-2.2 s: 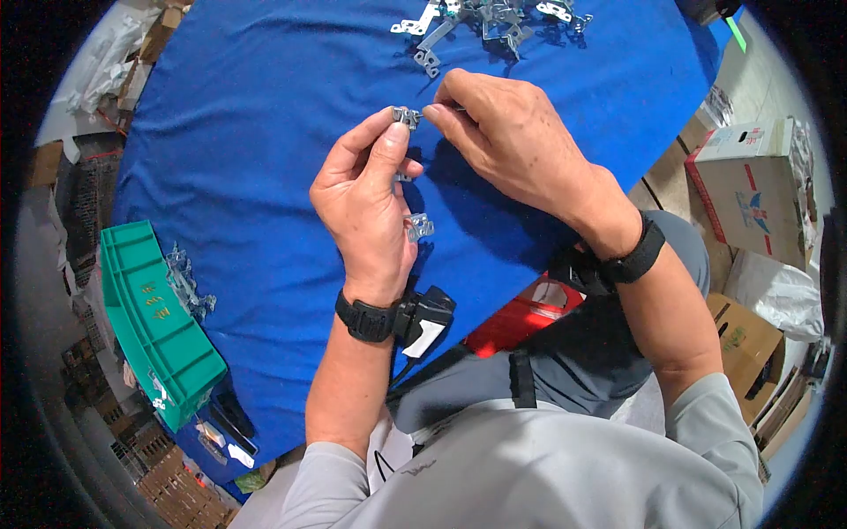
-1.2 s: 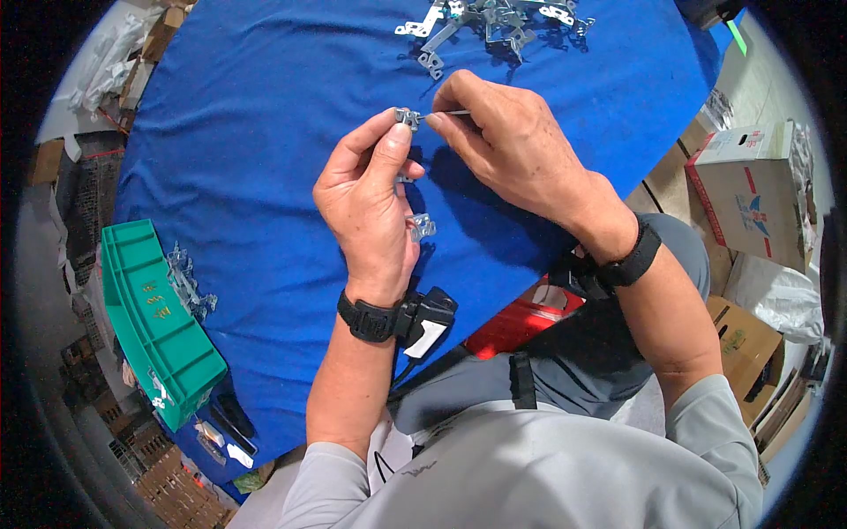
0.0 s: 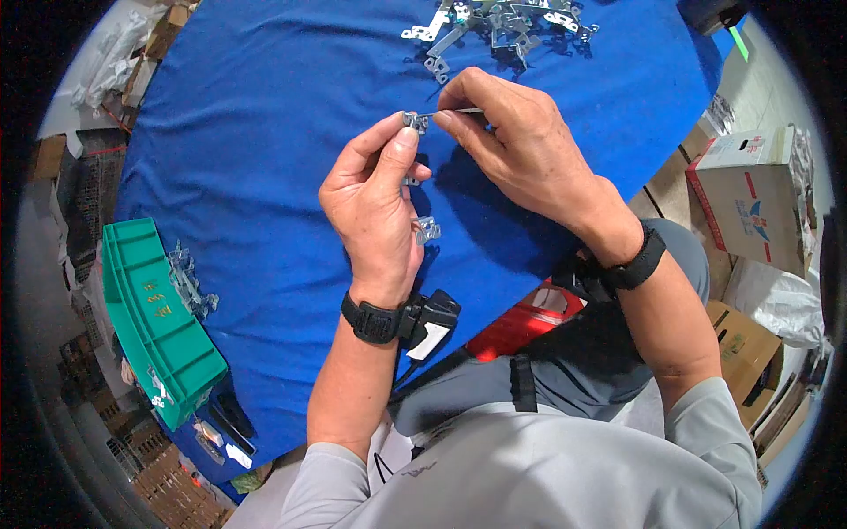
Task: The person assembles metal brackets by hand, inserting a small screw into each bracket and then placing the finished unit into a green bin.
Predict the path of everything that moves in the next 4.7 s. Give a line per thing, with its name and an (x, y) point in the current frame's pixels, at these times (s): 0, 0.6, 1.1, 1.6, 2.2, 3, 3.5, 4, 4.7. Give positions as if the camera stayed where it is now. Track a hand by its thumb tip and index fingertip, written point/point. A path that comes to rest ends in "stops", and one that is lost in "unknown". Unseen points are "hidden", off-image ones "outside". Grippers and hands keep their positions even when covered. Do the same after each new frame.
left hand: (408, 133)/(400, 115) (415, 132)/(407, 113) (419, 135)/(414, 117) stops
right hand: (443, 121)/(457, 108) (448, 122)/(464, 110) (442, 119)/(474, 120) (444, 119)/(470, 117) (444, 122)/(466, 116) (443, 124)/(470, 116) (448, 123)/(476, 118) (444, 121)/(474, 118) (446, 117)/(470, 113)

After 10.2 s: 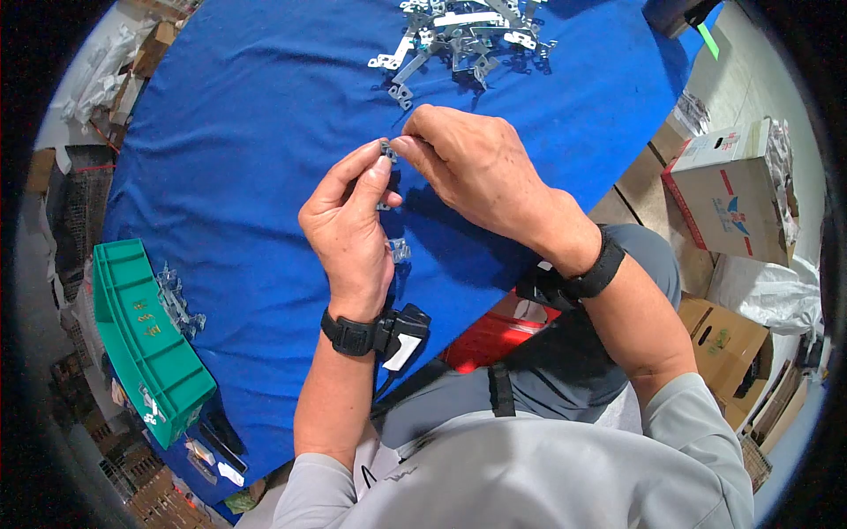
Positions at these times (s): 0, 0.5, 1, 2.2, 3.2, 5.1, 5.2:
silver metal bracket: (384, 206) (383, 206) (383, 207) (383, 206) (369, 148) (375, 197) (374, 199)
thin metal hand tool: (414, 138) (417, 142) (416, 142) (418, 141) (439, 103) (423, 130) (424, 131)
left hand: (382, 161)/(376, 141) (379, 160)/(374, 141) (380, 162)/(374, 142) (381, 162)/(378, 142) (290, 163)/(337, 112) (372, 148)/(367, 131) (372, 149)/(367, 132)
right hand: (404, 149)/(422, 137) (399, 151)/(421, 140) (399, 151)/(420, 139) (399, 150)/(426, 142) (423, 110)/(431, 109) (415, 137)/(426, 130) (415, 138)/(426, 130)

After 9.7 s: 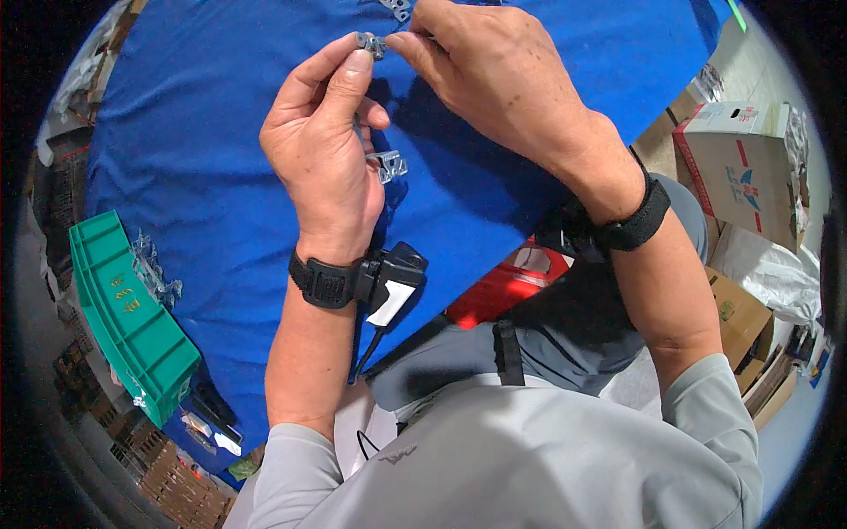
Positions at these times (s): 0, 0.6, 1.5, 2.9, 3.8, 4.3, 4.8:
thin metal hand tool: (422, 36) (426, 37) (406, 45) (424, 33) (412, 34) (426, 36) (434, 39)
right hand: (409, 44)/(444, 40) (414, 47)/(435, 32) (398, 53)/(435, 50) (415, 40)/(429, 28) (409, 45)/(431, 36) (418, 43)/(435, 33) (411, 46)/(447, 40)

